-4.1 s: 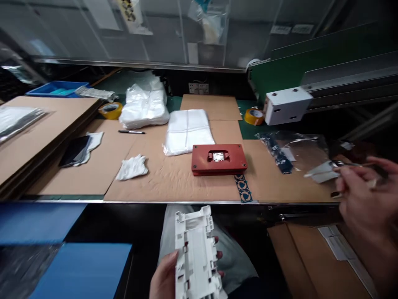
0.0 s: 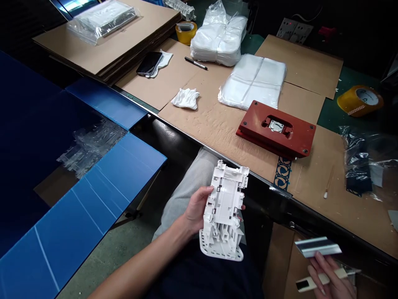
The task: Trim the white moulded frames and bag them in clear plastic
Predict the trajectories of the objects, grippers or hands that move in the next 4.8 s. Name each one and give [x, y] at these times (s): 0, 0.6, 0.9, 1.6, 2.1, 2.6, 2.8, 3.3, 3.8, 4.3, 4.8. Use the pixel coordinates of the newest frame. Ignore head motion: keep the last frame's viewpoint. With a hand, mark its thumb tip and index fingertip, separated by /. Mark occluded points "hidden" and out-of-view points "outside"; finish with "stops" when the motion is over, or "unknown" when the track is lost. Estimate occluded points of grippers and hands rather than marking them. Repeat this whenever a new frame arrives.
white moulded plastic frame: [225, 211] [213, 207] [215, 205] [213, 207] [213, 212] [211, 215] [212, 216] [213, 218] [211, 217] [215, 215] [216, 211]
cream-handled craft knife: [326, 278] [239, 213] [246, 211] [240, 206] [240, 209] [239, 211] [239, 210] [232, 212] [237, 212] [241, 210] [241, 214]
metal plate with yellow strips: [318, 248] [223, 198] [221, 197] [217, 198] [217, 202] [215, 203] [215, 204] [215, 207] [215, 204] [219, 203] [220, 202]
left hand: [216, 189]/[238, 186] [210, 191]/[215, 178] [209, 189]/[216, 179] [204, 188]/[219, 190] [201, 190]/[221, 194] [202, 190]/[224, 195] [203, 191]/[225, 195] [206, 193]/[226, 199] [205, 191]/[226, 199] [207, 191]/[227, 197] [210, 189]/[218, 187]
right hand: [312, 255]/[309, 244] [223, 204]/[229, 193] [225, 205]/[230, 195] [223, 203]/[229, 187] [223, 205]/[227, 190] [220, 207]/[224, 192] [219, 208]/[224, 191] [218, 213]/[216, 201] [219, 209]/[216, 199] [229, 203]/[220, 206] [223, 207]/[221, 197]

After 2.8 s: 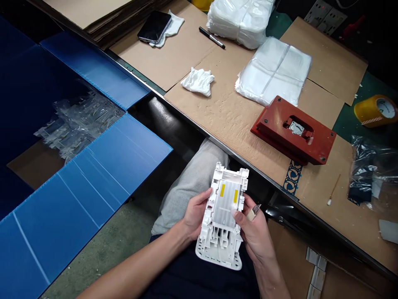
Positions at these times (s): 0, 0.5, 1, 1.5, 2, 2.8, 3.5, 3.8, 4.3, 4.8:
white moulded plastic frame: [223, 217] [224, 219] [222, 217] [225, 215] [226, 211] [196, 247] [197, 248] [198, 249] [198, 246] [199, 243]
cream-handled craft knife: [252, 213] [248, 216] [251, 215] [253, 212] [254, 217] [222, 252] [224, 251] [222, 259] [226, 252] [224, 254]
metal plate with yellow strips: [226, 204] [227, 208] [227, 205] [229, 203] [230, 202] [200, 232] [199, 233] [201, 238] [201, 234] [202, 232]
left hand: [214, 190]/[237, 196] [216, 192]/[236, 200] [216, 190]/[236, 199] [217, 189]/[237, 197] [222, 189]/[227, 185] [212, 272]/[205, 214] [214, 270]/[207, 219] [210, 271]/[207, 218] [214, 269]/[207, 216] [214, 262]/[208, 216]
right hand: [233, 210]/[234, 190] [235, 217]/[227, 201] [233, 211]/[227, 198] [241, 205]/[229, 206] [235, 209]/[231, 196] [201, 249]/[204, 222] [204, 248]/[203, 223] [203, 253]/[204, 229] [205, 248]/[208, 221] [206, 246]/[207, 222]

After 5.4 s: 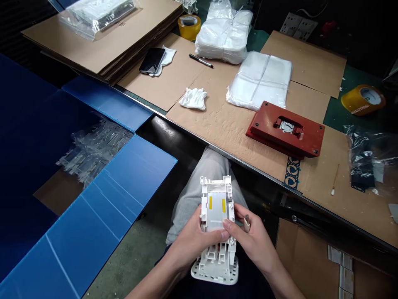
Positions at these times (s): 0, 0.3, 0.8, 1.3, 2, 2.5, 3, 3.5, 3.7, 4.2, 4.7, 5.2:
white moulded plastic frame: [216, 229] [220, 227] [235, 228] [233, 230] [236, 221] [237, 224] [230, 200] stops
cream-handled craft knife: [247, 223] [291, 199] [311, 185] [357, 189] [296, 209] [307, 212] [280, 222] [274, 217] [274, 219] [274, 219] [277, 222] [275, 219]
metal plate with yellow strips: [217, 211] [221, 216] [236, 218] [236, 218] [234, 212] [235, 216] hidden hidden hidden hidden hidden hidden
black square gasket: [291, 180] [291, 180] [293, 177] [331, 166] [271, 194] [283, 194] [240, 207] [236, 203] stops
left hand: [230, 232]/[221, 207] [228, 210]/[224, 203] [245, 209]/[238, 204] [246, 210]/[240, 203] [239, 212]/[233, 198] [242, 217]/[236, 203] [233, 202]/[230, 195] [233, 204]/[230, 198] [234, 203]/[230, 196] [233, 205]/[232, 198] stops
right hand: [223, 221]/[218, 205] [274, 189]/[265, 185] [294, 181]/[294, 173] [341, 169]/[348, 163] [281, 196]/[283, 176] [290, 197]/[291, 178] [256, 206]/[257, 188] [254, 202]/[254, 185] [256, 202]/[255, 185] [255, 201]/[255, 185] stops

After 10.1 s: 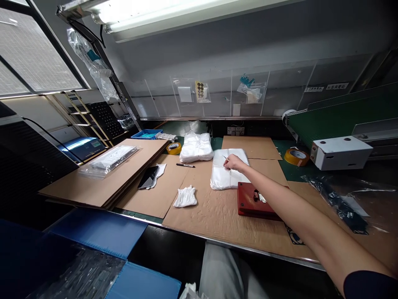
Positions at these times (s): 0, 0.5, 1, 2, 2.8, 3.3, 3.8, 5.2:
cream-handled craft knife: hidden [234, 159] [231, 264] outside outside outside outside outside
metal plate with yellow strips: hidden hidden outside outside outside outside hidden [249, 290]
clear plastic bag: [228, 167] [224, 166] [225, 236] [314, 290] [306, 285] [272, 296] outside [273, 296]
right hand: [221, 165]/[223, 164] [217, 152]/[217, 153] [220, 287]/[223, 287] outside outside outside outside [301, 298]/[296, 287]

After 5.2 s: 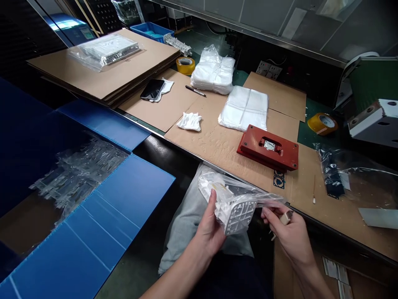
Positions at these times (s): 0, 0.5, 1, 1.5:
white moulded plastic frame: [228, 204] [218, 205] [203, 198] [199, 197]
cream-handled craft knife: [284, 220] [276, 226] [281, 231] [246, 224]
metal plate with yellow strips: [223, 194] [215, 197] [199, 189] [197, 186]
clear plastic bag: [239, 202] [227, 206] [219, 207] [206, 206]
left hand: [215, 188]/[232, 189] [196, 186]/[223, 187] [179, 183]/[202, 176] [185, 184]/[196, 179]
right hand: [261, 208]/[259, 203] [255, 217]/[250, 203] [261, 222]/[252, 209] [237, 219]/[227, 215]

